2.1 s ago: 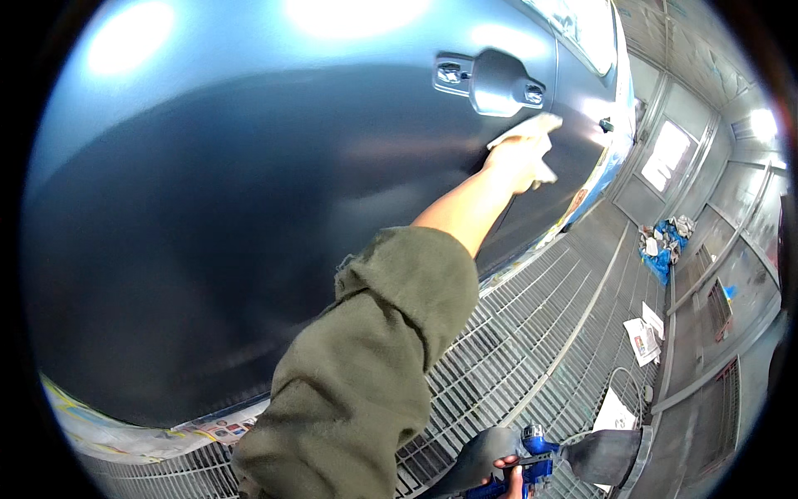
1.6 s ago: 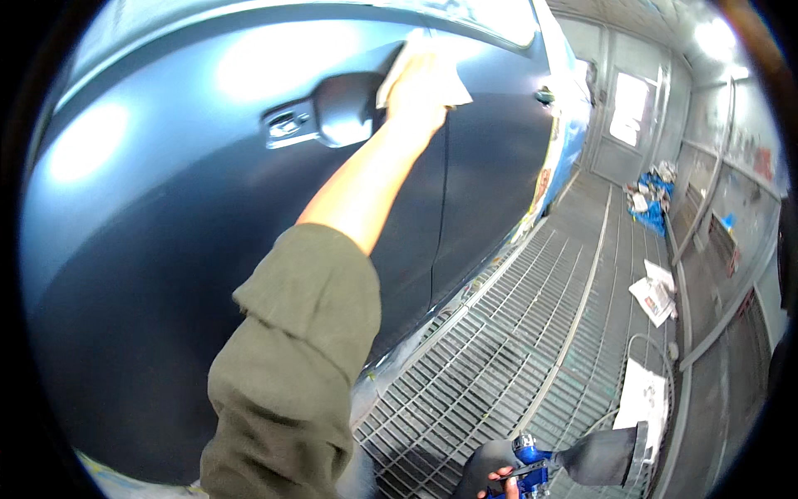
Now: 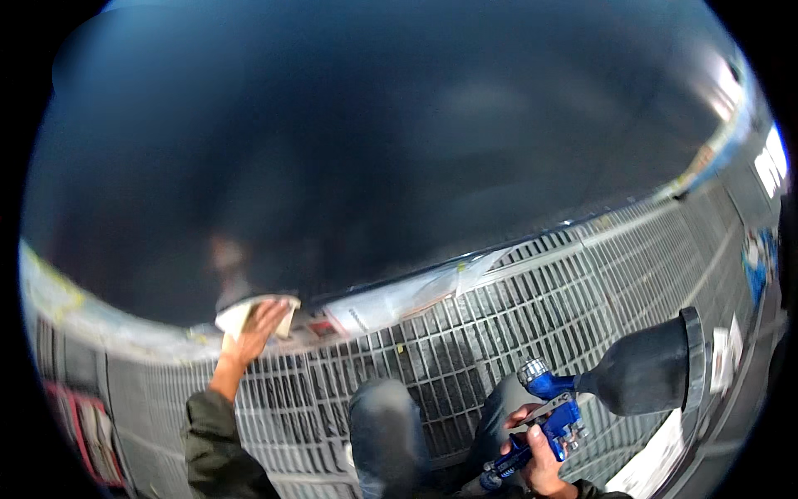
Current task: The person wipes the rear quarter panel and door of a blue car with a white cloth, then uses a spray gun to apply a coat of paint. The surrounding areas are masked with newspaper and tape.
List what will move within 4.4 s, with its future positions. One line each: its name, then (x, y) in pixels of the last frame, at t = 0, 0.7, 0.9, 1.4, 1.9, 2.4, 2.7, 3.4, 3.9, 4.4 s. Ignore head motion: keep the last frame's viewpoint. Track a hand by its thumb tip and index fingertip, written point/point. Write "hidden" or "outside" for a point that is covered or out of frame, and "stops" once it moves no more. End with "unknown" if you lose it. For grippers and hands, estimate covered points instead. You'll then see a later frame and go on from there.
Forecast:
white wiping cloth: (244, 313) (215, 319) (174, 329) (207, 259) (398, 168) (469, 388) outside hidden hidden hidden
blue spray gun with gray cup: (564, 405) (535, 374) (545, 365) (528, 390) (505, 391) (571, 392) (710, 380) hidden hidden hidden
left hand: (271, 330)/(292, 304) (214, 296)/(195, 312) (177, 298)/(168, 312) (243, 253)/(212, 245) (427, 214)/(445, 169) (402, 390)/(392, 382) outside unknown
right hand: (534, 432)/(527, 415) (516, 403)/(508, 392) (522, 402)/(515, 396) (501, 414)/(492, 401) (481, 425)/(471, 409) (543, 415)/(524, 401) (710, 412)/(666, 389) unknown

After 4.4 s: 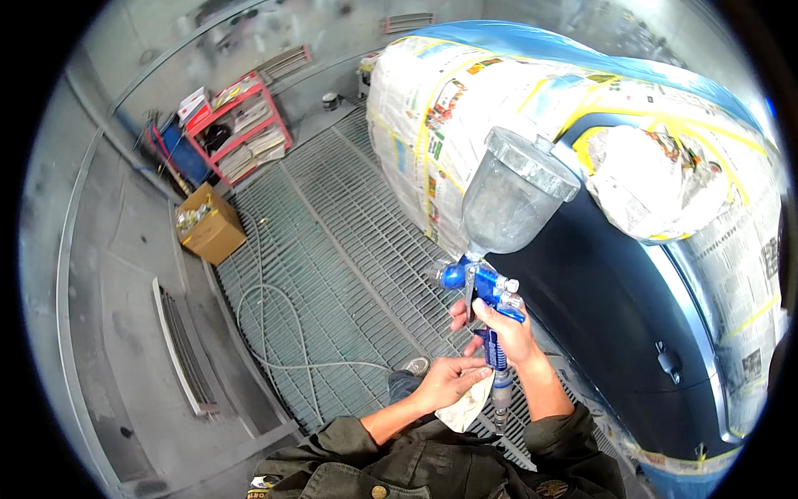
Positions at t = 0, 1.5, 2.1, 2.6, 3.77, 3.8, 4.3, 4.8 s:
blue spray gun with gray cup: (480, 274) (647, 479) (597, 375) (624, 408) (659, 395) (660, 396) (675, 416) (686, 439)
gray air hose: (494, 442) (478, 432) (476, 372) (493, 373) (520, 416) (521, 417) (540, 413) (547, 408)
left hand: (487, 374)/(493, 365) (354, 390)/(350, 387) (373, 337)/(362, 332) (381, 354)/(369, 349) (393, 371)/(395, 368) (394, 373)/(396, 370) (419, 376)/(412, 379) (421, 379)/(422, 374)
right hand: (478, 301)/(462, 299) (637, 477)/(635, 467) (592, 374)/(587, 364) (611, 400)/(612, 398) (651, 396)/(641, 386) (653, 399)/(644, 390) (664, 416)/(660, 410) (675, 437)/(671, 432)

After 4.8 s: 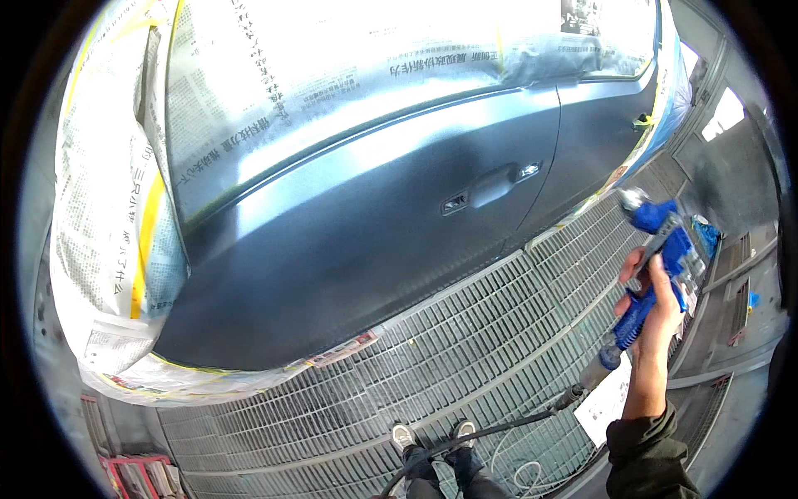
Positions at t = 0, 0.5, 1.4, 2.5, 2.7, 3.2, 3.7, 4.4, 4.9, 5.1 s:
blue spray gun with gray cup: (671, 231) (616, 333) (594, 329) (577, 332) (559, 340) (479, 358) (525, 343) (516, 359) (564, 321) (539, 312)
gray air hose: (461, 439) (461, 460) (453, 463) (433, 459) (425, 459) (399, 463) (394, 460) (403, 464) (429, 458) (444, 470)
left hand: outside/(384, 497) outside outside outside outside outside outside outside outside outside
right hand: (653, 259)/(635, 257) (615, 358)/(582, 342) (591, 356)/(558, 338) (564, 364)/(539, 338) (542, 370)/(523, 346) (458, 386)/(444, 361) (502, 369)/(491, 350) (498, 386)/(487, 367) (550, 358)/(521, 335) (542, 346)/(505, 327)

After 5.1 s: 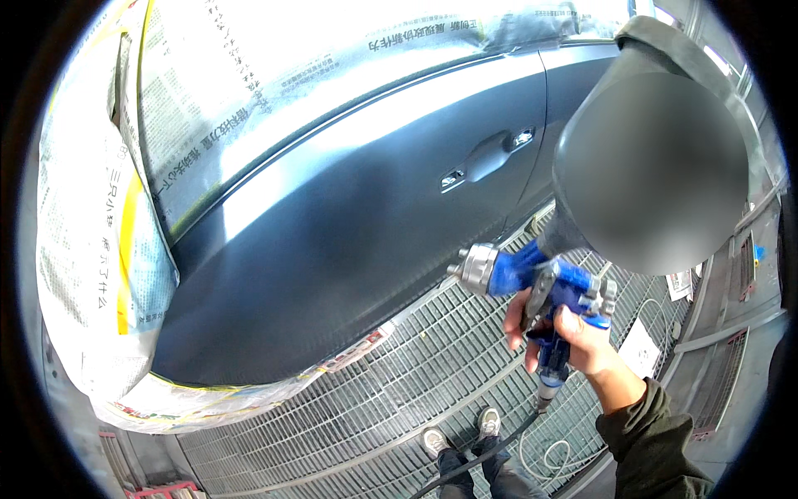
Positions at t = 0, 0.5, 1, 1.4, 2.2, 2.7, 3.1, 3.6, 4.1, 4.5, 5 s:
white wiping cloth: hidden hidden hidden hidden hidden (561, 458) (525, 481) hidden hidden hidden hidden
blue spray gun with gray cup: (561, 274) (623, 237) (656, 160) (660, 281) (609, 343) (592, 365) (558, 389) (567, 348) (513, 352) (468, 337) (551, 301)
gray air hose: (476, 462) (476, 439) (488, 425) (493, 447) (559, 460) (566, 452) (516, 478) (453, 450) (438, 429) (438, 424) (434, 412)
left hand: outside outside outside outside (495, 494)/(493, 493) (558, 443)/(562, 432) (527, 459)/(529, 447) (417, 487)/(415, 483) (393, 458)/(386, 454) (386, 454)/(386, 451) (392, 446)/(386, 444)
right hand: (572, 310)/(526, 297) (618, 268)/(585, 265) (658, 185)/(629, 192) (659, 301)/(634, 295) (607, 371)/(586, 364) (591, 389)/(565, 390) (546, 429)/(528, 397) (555, 369)/(540, 348) (500, 368)/(489, 352) (464, 360)/(448, 338) (537, 320)/(525, 303)

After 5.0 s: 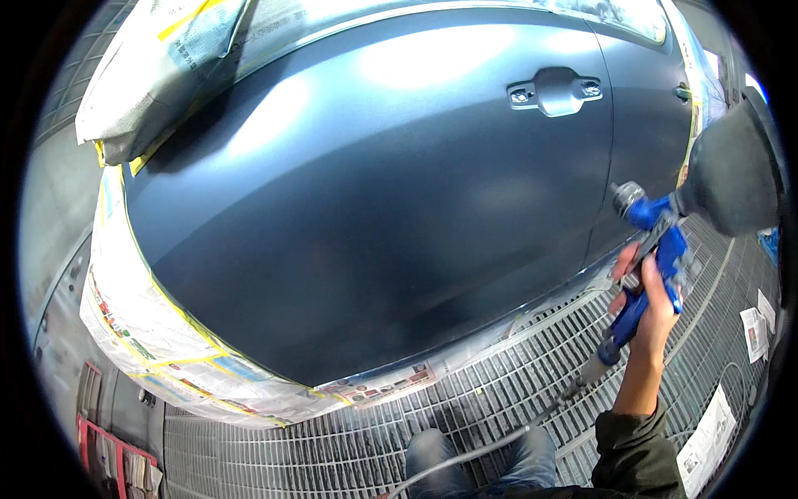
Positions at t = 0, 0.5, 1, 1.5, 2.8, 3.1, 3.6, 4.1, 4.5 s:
blue spray gun with gray cup: (665, 227) (589, 378) (591, 414) (578, 413) (711, 378) (677, 396) (653, 391) (594, 386) (495, 405)
gray air hose: (471, 457) (510, 490) outside outside outside outside outside outside outside
left hand: outside (451, 495)/(455, 489) (555, 475)/(554, 466) (554, 474)/(557, 466) outside outside outside outside outside
right hand: (653, 260)/(631, 250) (576, 406)/(561, 389) (590, 440)/(559, 414) (593, 438)/(557, 408) (705, 404)/(678, 396) (673, 422)/(656, 406) (643, 410)/(635, 399) (585, 405)/(578, 395) (488, 418)/(482, 413)

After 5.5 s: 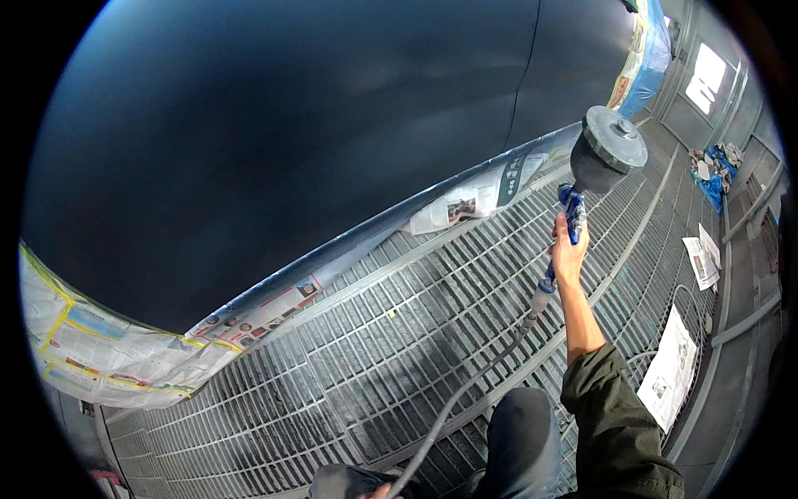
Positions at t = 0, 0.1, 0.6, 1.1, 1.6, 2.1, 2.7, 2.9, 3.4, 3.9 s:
blue spray gun with gray cup: (575, 202) (549, 209) (355, 336) (576, 185) (487, 228) (478, 135) (647, 76) (554, 27) outside hidden
gray air hose: (451, 402) (427, 418) (362, 479) (432, 441) (388, 487) outside (423, 453) outside outside (444, 491)
left hand: (391, 498)/(387, 495) outside/(369, 497) outside outside outside outside (268, 487)/(256, 471) (240, 493)/(231, 481) (264, 494)/(253, 477) (260, 492)/(246, 472)
right hand: (556, 218)/(562, 209) (541, 225)/(544, 225) (348, 368)/(344, 362) (564, 206)/(558, 214) (471, 269)/(467, 270) (481, 189)/(459, 209) (637, 100)/(627, 116) (572, 76)/(539, 107) outside/(630, 20) (698, 27)/(695, 48)

